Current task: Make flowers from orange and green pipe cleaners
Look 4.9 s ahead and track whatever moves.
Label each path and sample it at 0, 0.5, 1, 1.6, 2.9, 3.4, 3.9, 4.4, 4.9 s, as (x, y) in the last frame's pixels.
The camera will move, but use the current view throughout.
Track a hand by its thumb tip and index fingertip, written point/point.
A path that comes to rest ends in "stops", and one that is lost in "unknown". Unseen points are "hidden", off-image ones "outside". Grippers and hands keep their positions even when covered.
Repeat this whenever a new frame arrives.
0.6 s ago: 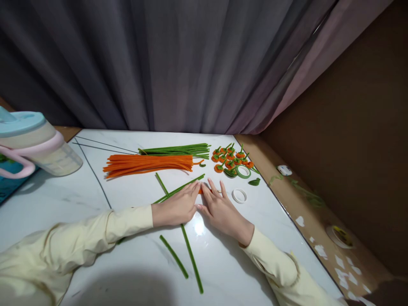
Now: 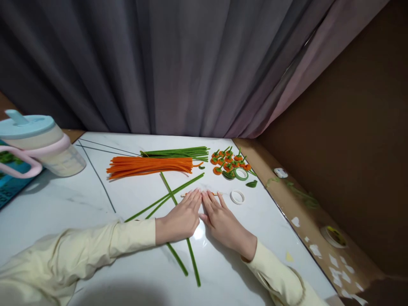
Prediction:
orange pipe cleaner coiled on a thin stick: (201, 195) (202, 190) (198, 188) (200, 138) (187, 154) (184, 157) (183, 160) (181, 163) (181, 165)
left hand: (197, 216)/(204, 196) (200, 202)/(202, 186) (186, 188)/(190, 188) (181, 136)/(182, 139) (175, 151)/(172, 160) (175, 156)/(172, 164) (178, 159)/(187, 153) (168, 159)/(189, 142) (170, 164)/(189, 152)
right hand: (201, 213)/(201, 194) (207, 201)/(199, 186) (209, 189)/(202, 175) (215, 145)/(215, 144) (200, 155)/(206, 164) (193, 161)/(194, 168) (189, 165)/(192, 168) (190, 170)/(167, 160) (193, 171)/(172, 168)

